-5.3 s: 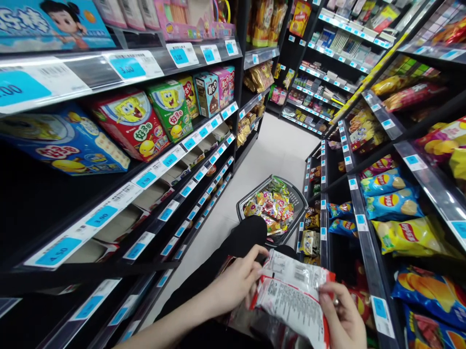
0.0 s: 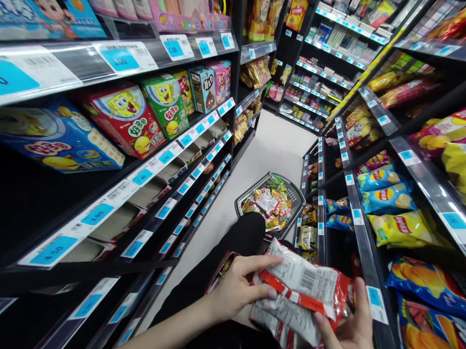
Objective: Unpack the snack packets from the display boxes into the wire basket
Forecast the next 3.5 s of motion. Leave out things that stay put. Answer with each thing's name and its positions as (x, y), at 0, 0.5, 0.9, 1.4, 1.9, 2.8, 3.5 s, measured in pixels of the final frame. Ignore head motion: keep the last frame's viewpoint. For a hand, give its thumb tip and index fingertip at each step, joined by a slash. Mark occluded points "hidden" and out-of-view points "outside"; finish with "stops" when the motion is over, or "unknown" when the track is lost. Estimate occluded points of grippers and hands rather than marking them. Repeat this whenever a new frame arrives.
red and silver snack packet: (303, 285) hidden (282, 298) (280, 206) (263, 197) stops
red and silver snack packet: hidden hidden hidden hidden (260, 281) (292, 266) (281, 291)
red cardboard display box: (233, 289) (233, 289) (233, 289) (243, 292) (234, 293) stops
left hand: (278, 299)/(281, 259) (277, 275)/(273, 287) (271, 263)/(268, 250) (236, 299)/(232, 280) (255, 309)/(264, 303) (280, 282)/(267, 263) (271, 284)/(275, 259)

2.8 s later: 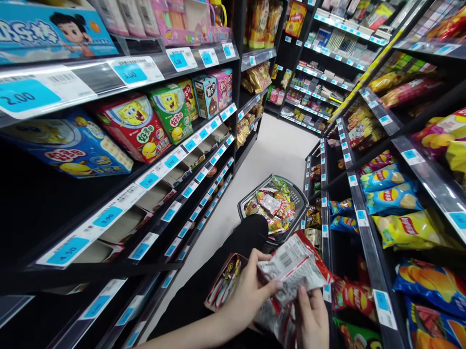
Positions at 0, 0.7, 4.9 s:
red and silver snack packet: (295, 268) (284, 292) (305, 295)
red cardboard display box: (234, 289) (234, 289) (246, 298)
left hand: (283, 283)/(270, 264) (273, 285)/(278, 260) (260, 274)/(263, 271)
right hand: (305, 286)/(306, 267) (329, 303)/(317, 267) (326, 282)/(325, 282)

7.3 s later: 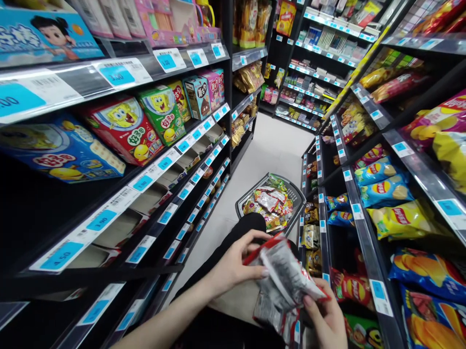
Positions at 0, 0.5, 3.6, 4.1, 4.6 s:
red and silver snack packet: (285, 273) (290, 293) (309, 279) (294, 298) (320, 297)
red cardboard display box: (237, 299) (237, 299) (237, 299) (237, 299) (247, 299)
left hand: (273, 279)/(273, 247) (270, 304)/(279, 267) (286, 290)/(292, 279) (286, 286)/(276, 290) (259, 266)/(264, 260)
right hand: (306, 289)/(305, 282) (319, 312)/(319, 298) unknown

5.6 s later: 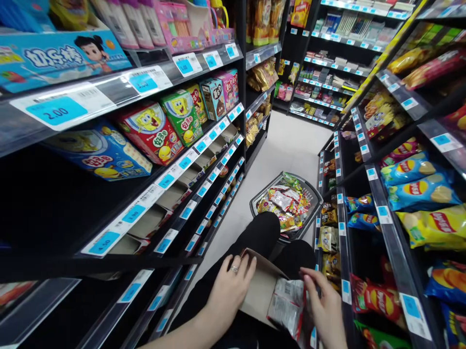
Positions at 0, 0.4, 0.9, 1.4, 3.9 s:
red and silver snack packet: (290, 305) (290, 317) stops
red and silver snack packet: hidden (236, 270) (236, 274) (250, 280) (308, 280)
red cardboard display box: (261, 291) (260, 284) (261, 285) (254, 289) (239, 301)
left hand: (238, 273)/(253, 258) (238, 249)/(239, 247) (243, 246)/(246, 249) (255, 265)/(255, 244) (278, 281)/(276, 290)
right hand: (305, 277)/(300, 272) (236, 275)/(240, 250) (238, 283)/(244, 255) (264, 285)/(253, 273) (341, 300)/(338, 311)

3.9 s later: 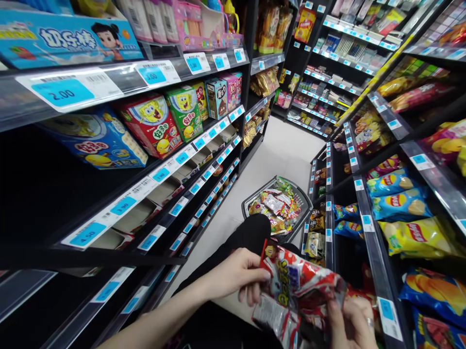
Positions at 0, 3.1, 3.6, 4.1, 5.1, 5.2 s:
red and silver snack packet: (277, 320) (277, 320) (284, 314) (281, 297) (299, 293) (293, 299)
red and silver snack packet: (299, 279) (292, 294) (318, 275) (272, 201) stops
left hand: (270, 279)/(267, 288) (268, 278)/(251, 284) (281, 335)/(287, 303) (285, 318)/(290, 301) (272, 271)/(280, 263) (265, 268)/(274, 237)

